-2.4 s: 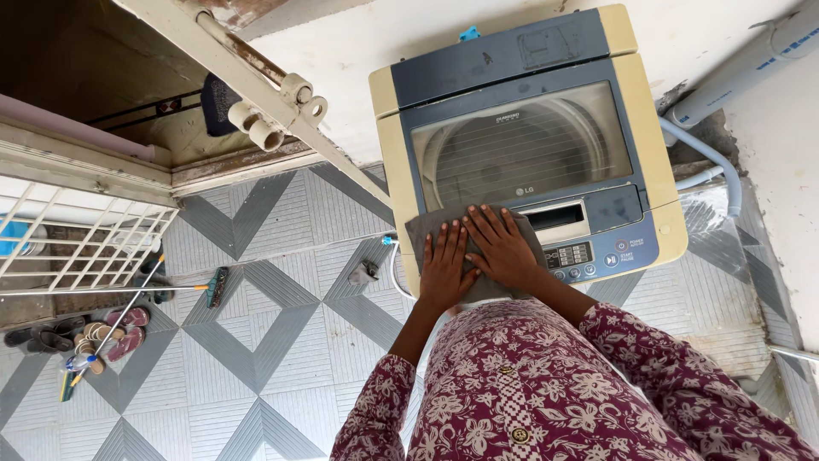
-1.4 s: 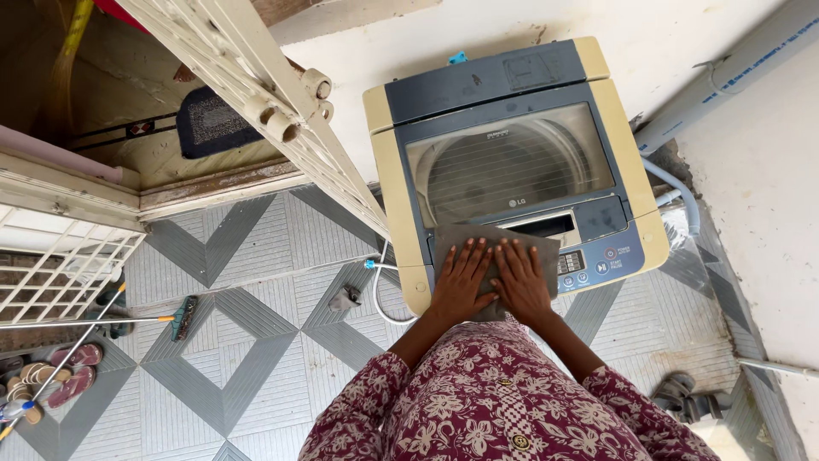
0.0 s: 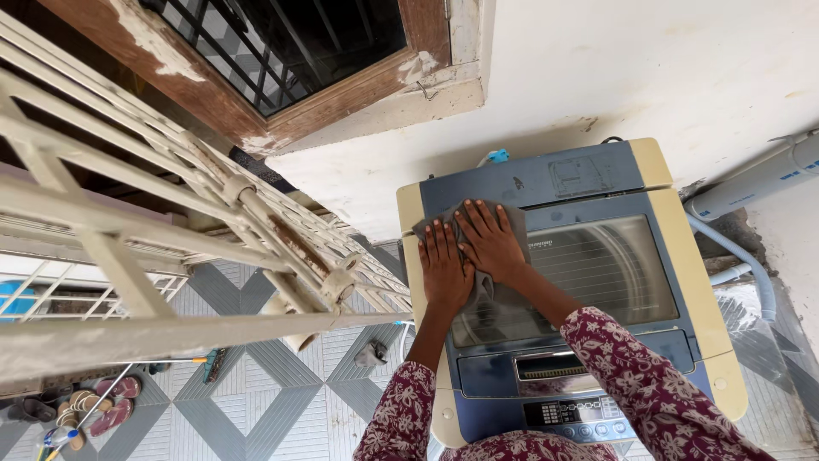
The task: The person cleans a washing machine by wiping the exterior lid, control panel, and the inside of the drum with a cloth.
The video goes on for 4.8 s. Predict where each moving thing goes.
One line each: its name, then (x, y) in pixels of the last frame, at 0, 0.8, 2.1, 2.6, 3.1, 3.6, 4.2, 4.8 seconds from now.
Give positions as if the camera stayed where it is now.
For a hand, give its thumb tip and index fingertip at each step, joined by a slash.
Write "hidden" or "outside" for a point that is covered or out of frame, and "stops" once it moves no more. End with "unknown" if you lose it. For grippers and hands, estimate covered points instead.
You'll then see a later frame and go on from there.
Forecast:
grey cleaning cloth: (471, 250) (476, 225) (569, 186) (597, 241) (619, 316) (626, 219) (607, 178) (593, 318)
left hand: (468, 260)/(445, 227) (477, 237)/(466, 205) (566, 171)/(546, 148) (601, 231)/(588, 199) (633, 316)/(628, 272) (628, 205)/(616, 172) (606, 168)/(593, 143) (594, 322)/(588, 281)
right hand: (462, 245)/(460, 212) (477, 220)/(477, 199) (562, 172)/(561, 145) (596, 229)/(606, 196) (619, 314)/(639, 283) (623, 212)/(637, 181) (608, 172)/(616, 143) (586, 320)/(604, 282)

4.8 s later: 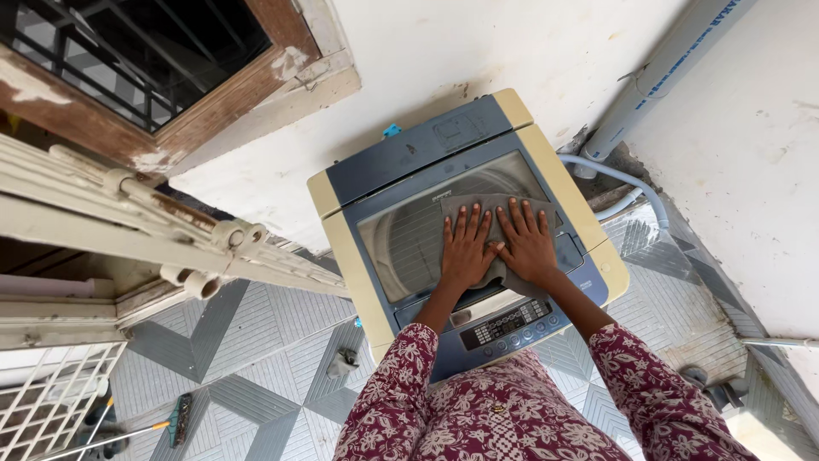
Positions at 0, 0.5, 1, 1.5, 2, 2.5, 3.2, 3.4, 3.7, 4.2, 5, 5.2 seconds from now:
grey cleaning cloth: (499, 242) (422, 326) (461, 323) (572, 268) (520, 291) (428, 313) (431, 332) (436, 335) (487, 309) (553, 244) (545, 265) (522, 236)
left hand: (500, 244)/(486, 212) (429, 338)/(407, 305) (477, 340)/(449, 306) (577, 273)/(560, 240) (534, 317)/(517, 278) (435, 322)/(405, 293) (443, 337)/(413, 305) (452, 342)/(414, 314) (496, 316)/(460, 287) (556, 244)/(528, 216) (546, 276)/(521, 249) (517, 239)/(495, 217)
right hand: (495, 245)/(499, 210) (416, 331)/(411, 294) (460, 339)/(452, 299) (569, 267)/(570, 237) (523, 307)/(518, 267) (426, 319)/(412, 290) (436, 341)/(422, 310) (445, 349)/(428, 319) (492, 323)/(476, 292) (551, 248)/(539, 222) (546, 273)/(532, 247) (518, 232)/(503, 208)

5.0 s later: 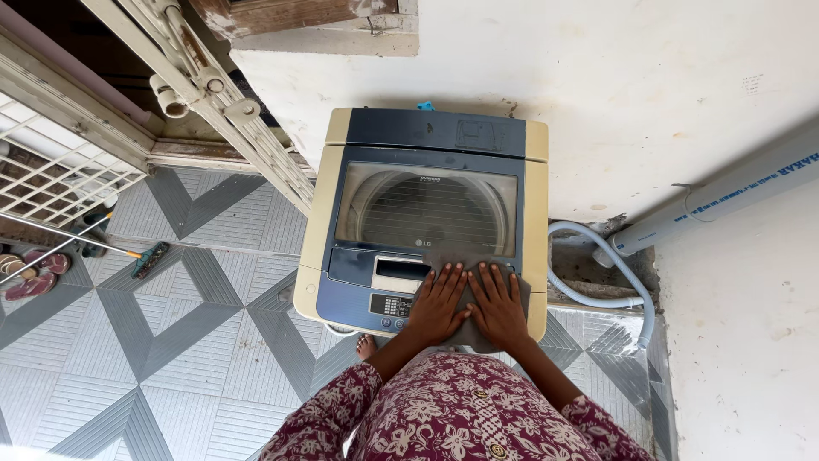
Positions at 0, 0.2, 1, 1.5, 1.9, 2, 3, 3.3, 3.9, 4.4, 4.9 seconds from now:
grey cleaning cloth: (473, 300) (472, 265) (444, 284) (429, 310) (417, 288) (413, 280) (350, 229) (352, 229) (357, 295) (431, 287) (460, 213)
left hand: (469, 310)/(463, 275) (467, 264)/(461, 236) (455, 297)/(437, 255) (437, 337)/(422, 294) (425, 301)/(407, 264) (420, 289)/(404, 253) (349, 230)/(344, 200) (355, 235)/(349, 203) (359, 324)/(356, 274) (436, 302)/(431, 254) (467, 214)/(449, 177)
right hand: (469, 307)/(472, 277) (469, 258)/(470, 231) (440, 285)/(444, 254) (429, 322)/(432, 290) (412, 292)/(414, 262) (409, 280)/(411, 251) (350, 227)/(354, 198) (350, 225)/(358, 199) (348, 308)/(364, 276) (428, 286)/(441, 257) (457, 206)/(466, 179)

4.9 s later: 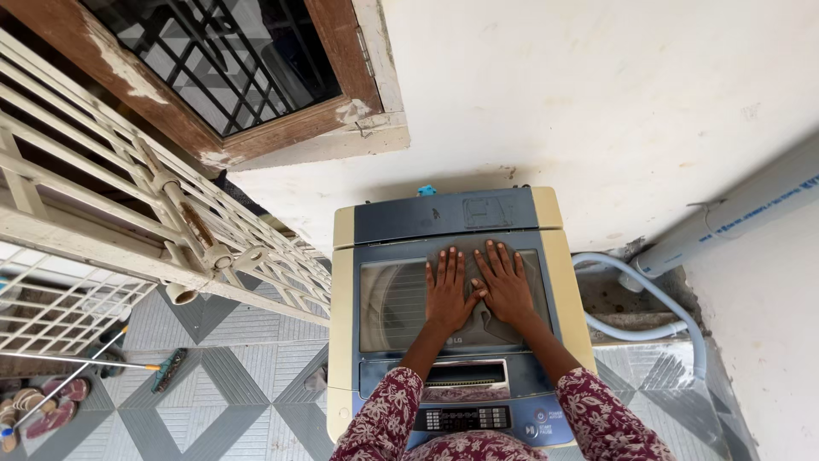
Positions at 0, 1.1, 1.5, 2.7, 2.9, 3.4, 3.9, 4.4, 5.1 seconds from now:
grey cleaning cloth: (479, 288) (427, 270) (375, 311) (377, 236) (384, 258) (377, 326) (376, 285) (382, 236) (403, 276)
left hand: (486, 289)/(460, 252) (427, 268)/(410, 235) (374, 319)/(358, 292) (382, 229)/(366, 210) (391, 255)/(371, 228) (389, 330)/(365, 295) (387, 276)/(361, 251) (382, 220)/(361, 205) (411, 273)/(386, 245)
right hand: (474, 281)/(477, 251) (427, 270)/(433, 238) (371, 318)/(374, 283) (384, 239)/(379, 211) (388, 259)/(387, 231) (386, 329)/(384, 295) (382, 283)/(380, 253) (395, 232)/(377, 201) (401, 277)/(399, 248)

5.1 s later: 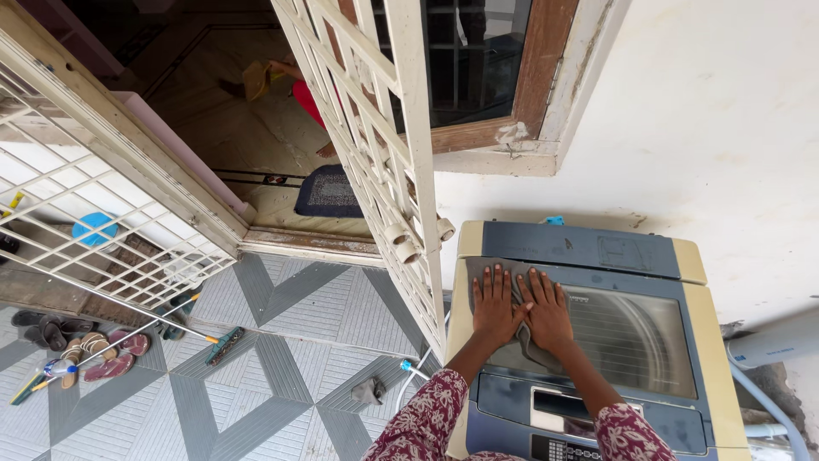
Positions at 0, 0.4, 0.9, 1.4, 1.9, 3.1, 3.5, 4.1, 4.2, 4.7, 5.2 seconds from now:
grey cleaning cloth: (518, 306) (562, 362) (603, 308) (609, 260) (618, 305) (636, 262) (637, 276) (643, 347) (638, 351) (568, 401) (464, 437)
left hand: (530, 304)/(505, 272) (578, 370)/(554, 326) (619, 301)/(592, 268) (620, 247)/(592, 223) (633, 305)/(608, 269) (636, 251)/(613, 223) (640, 278)/(620, 246) (647, 351)/(628, 310) (642, 359)/(626, 319) (564, 403)/(558, 364) outside/(437, 416)
right hand: (516, 307)/(519, 276) (559, 369)/(565, 334) (604, 307)/(605, 278) (613, 256)/(618, 233) (617, 307)/(624, 275) (637, 249)/(652, 226) (637, 274)/(650, 250) (645, 347)/(658, 317) (642, 353)/(657, 325) (570, 398)/(587, 367) (449, 449)/(454, 409)

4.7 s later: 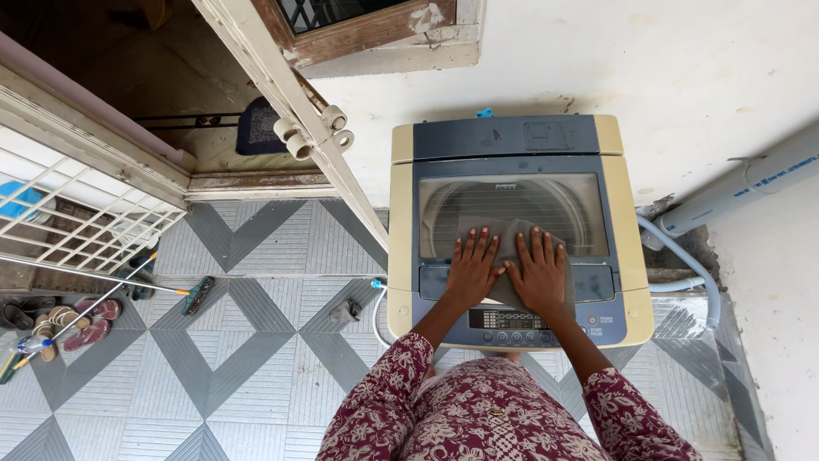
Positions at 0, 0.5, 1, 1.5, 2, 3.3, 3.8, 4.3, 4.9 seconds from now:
grey cleaning cloth: (507, 266) (420, 312) (453, 304) (561, 284) (556, 297) (464, 304) (556, 281) (557, 206) (474, 213)
left hand: (503, 269)/(496, 237) (412, 336)/(395, 301) (454, 324)/(439, 288) (565, 308)/(564, 269) (556, 314)/(559, 272) (471, 325)/(457, 285) (561, 298)/(545, 252) (561, 210)/(542, 172) (481, 218)/(463, 182)
right hand: (508, 263)/(521, 235) (408, 324)/(408, 292) (449, 315)/(453, 283) (564, 289)/(583, 259) (561, 293)/(588, 270) (463, 308)/(467, 277) (559, 278)/(574, 249) (556, 194)/(572, 165) (480, 210)/(494, 180)

